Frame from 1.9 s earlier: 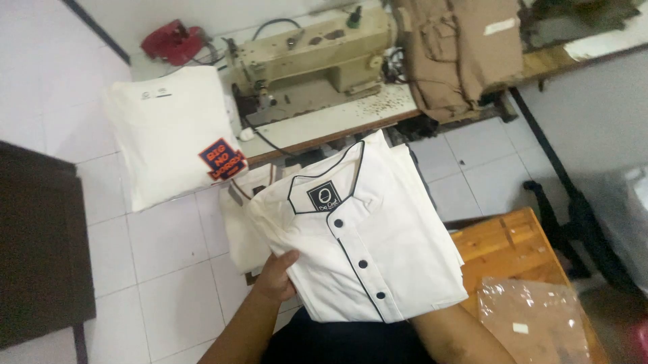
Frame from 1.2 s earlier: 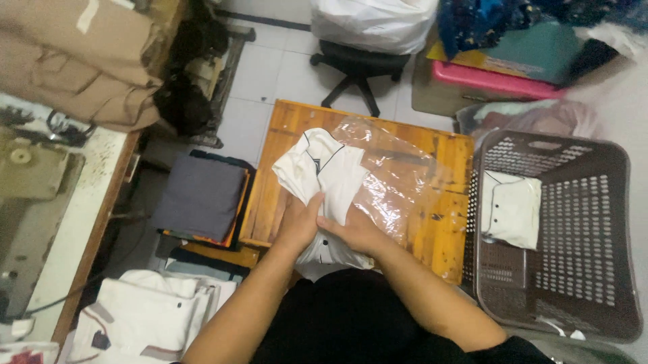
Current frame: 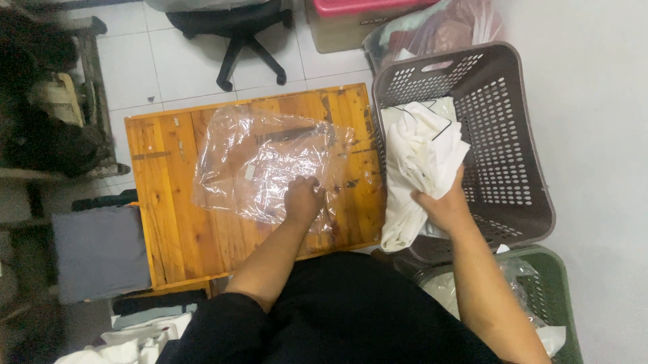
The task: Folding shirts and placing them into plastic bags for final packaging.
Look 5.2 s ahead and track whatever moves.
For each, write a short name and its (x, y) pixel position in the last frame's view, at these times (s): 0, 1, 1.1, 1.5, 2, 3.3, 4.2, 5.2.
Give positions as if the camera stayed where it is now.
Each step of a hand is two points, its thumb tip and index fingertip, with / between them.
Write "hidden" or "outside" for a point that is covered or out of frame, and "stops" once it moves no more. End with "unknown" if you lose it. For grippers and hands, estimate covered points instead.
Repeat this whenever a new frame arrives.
white shirt with black piping and buttons: (420, 167) (303, 198) (301, 194) (300, 172) (307, 157) (256, 148) (252, 169) (256, 175)
clear plastic bag: (271, 167) (245, 150) (249, 144) (282, 121) (317, 76) (240, 134) (255, 169) (262, 173)
left hand: (324, 192)/(316, 188) (283, 199)/(282, 200) (283, 200)/(281, 199) (258, 203)/(262, 200) (212, 207)/(224, 207) (171, 198)/(146, 176) (194, 202)/(238, 197) (202, 202)/(242, 199)
right hand: (414, 192)/(453, 157) (300, 217)/(300, 177) (295, 216)/(301, 177) (296, 182)/(312, 163) (318, 156)/(328, 128) (204, 161)/(254, 127) (229, 166)/(262, 138) (225, 232)/(229, 192)

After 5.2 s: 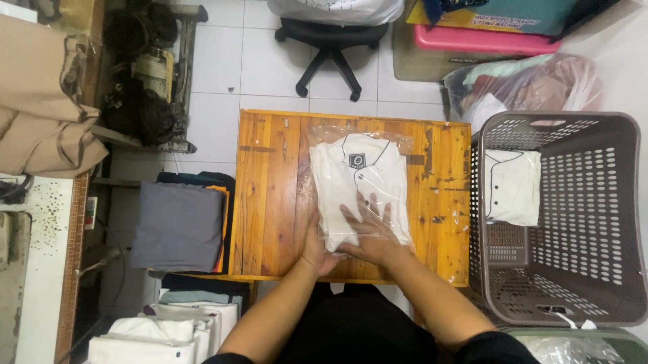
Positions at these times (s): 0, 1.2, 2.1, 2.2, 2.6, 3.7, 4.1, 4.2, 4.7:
white shirt with black piping and buttons: (360, 194) (359, 188) (357, 188) (357, 188) (357, 188) (364, 212) (364, 211) stops
clear plastic bag: (360, 192) (359, 198) (357, 197) (356, 196) (360, 200) (368, 220) (368, 216) (369, 214) (369, 209)
left hand: (315, 211)/(345, 215) (305, 242)/(302, 222) (315, 265)/(320, 249) (312, 265)/(315, 258) (308, 274)/(310, 268) (318, 260)/(322, 260) (310, 250)/(314, 251) (313, 251)/(317, 252) (312, 238)/(316, 243)
right hand: (335, 246)/(341, 207) (390, 282)/(391, 267) (400, 279)/(404, 277) (400, 277)/(404, 278) (407, 277)/(408, 268) (419, 268)/(414, 265) (423, 256)/(416, 260) (421, 256)/(417, 257) (428, 237)/(421, 250)

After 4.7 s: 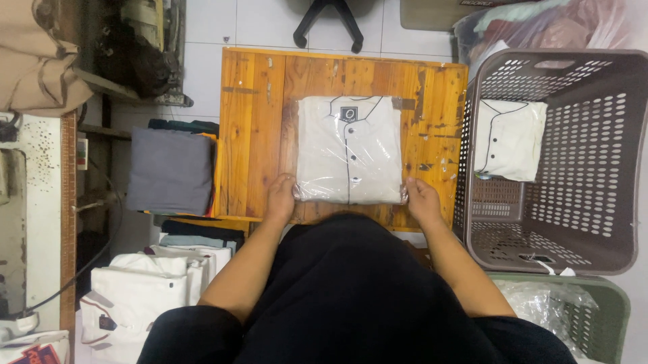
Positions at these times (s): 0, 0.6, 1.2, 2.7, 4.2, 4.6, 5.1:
white shirt with black piping and buttons: (350, 150) (351, 151) (351, 146) (351, 119) (352, 107) stops
clear plastic bag: (350, 150) (351, 151) (351, 146) (351, 119) (352, 106) stops
left hand: (293, 178)/(297, 184) (276, 180)/(278, 183) (342, 181)/(341, 156) (349, 136)/(345, 113) (359, 98)/(353, 74) (352, 92)/(349, 70) (357, 121)/(349, 103)
right hand: (409, 178)/(402, 191) (406, 181)/(405, 191) (398, 167)/(400, 159) (357, 138)/(362, 116) (362, 104)/(362, 86) (369, 108)/(367, 87) (360, 123)/(368, 105)

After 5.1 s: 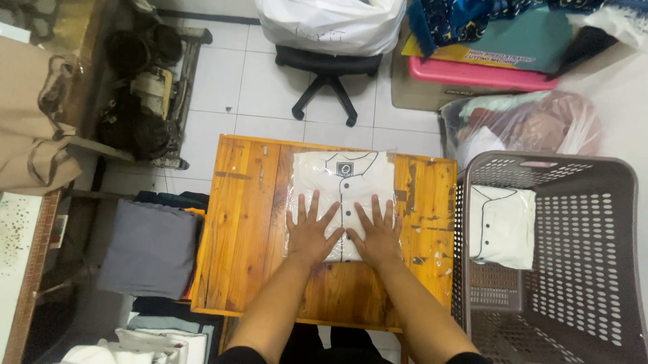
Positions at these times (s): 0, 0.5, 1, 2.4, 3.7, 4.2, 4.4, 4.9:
white shirt with black piping and buttons: (343, 206) (343, 205) (357, 234) (553, 226) (510, 253) stops
clear plastic bag: (343, 206) (343, 205) (357, 234) (553, 226) (510, 253) stops
white polo shirt with striped collar: (153, 356) (153, 356) (153, 356) (153, 356) (153, 356) (153, 356) (153, 356) outside
left hand: (345, 227)/(338, 204) (303, 222)/(276, 212) (320, 230)/(310, 231) (532, 254)/(542, 238) (238, 319)/(238, 311) outside outside outside
right hand: (348, 227)/(357, 205) (377, 220)/(398, 219) (401, 244)/(413, 243) (555, 261)/(575, 248) outside unknown

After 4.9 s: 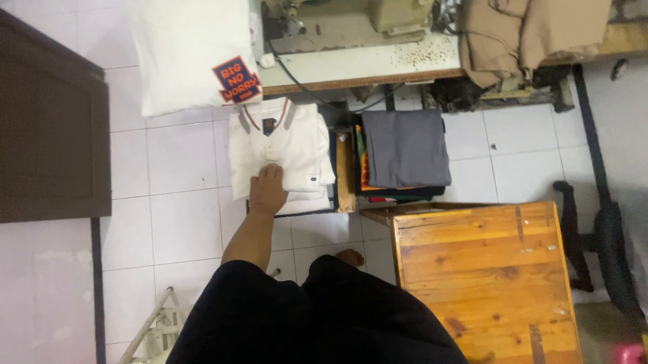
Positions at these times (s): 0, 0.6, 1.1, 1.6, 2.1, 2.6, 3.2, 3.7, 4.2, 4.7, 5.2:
white polo shirt with striped collar: (279, 149) (311, 120) (572, 219) (508, 286) (499, 274) (525, 312) outside outside (555, 363) outside outside
left hand: (283, 187)/(281, 169) (287, 124)/(280, 122) (539, 196)/(525, 181) (438, 306)/(453, 292) (452, 237)/(438, 215) (473, 312)/(458, 292) outside/(477, 359) (485, 255)/(476, 223) (490, 251)/(480, 221) (479, 245)/(482, 227) (527, 289)/(531, 271)

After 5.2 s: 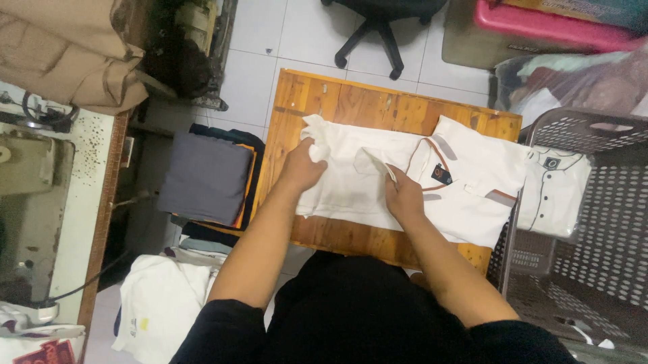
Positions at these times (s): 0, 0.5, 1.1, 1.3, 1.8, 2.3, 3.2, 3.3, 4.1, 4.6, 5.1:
white polo shirt with striped collar: (407, 180) (411, 179) (436, 179) (436, 179) (428, 178) (410, 178) (423, 177) (428, 177) (359, 185) (378, 181) (421, 187)
left hand: (324, 163)/(317, 143) (324, 163)/(310, 145) (424, 169)/(399, 156) (366, 162)/(356, 154) (368, 173)/(353, 164) (349, 178)/(336, 168) (350, 174)/(333, 160) (355, 176)/(334, 157) (241, 182)/(219, 165) (270, 182)/(252, 160) (403, 212)/(385, 179)
right hand: (390, 176)/(388, 167) (362, 184)/(362, 166) (422, 203)/(431, 187) (420, 204)/(439, 184) (417, 189)/(439, 176) (420, 159)/(429, 167) (535, 168)/(510, 170) (542, 177)/(517, 177) (497, 160)/(490, 176) (347, 214)/(338, 195) (372, 166)/(359, 170)

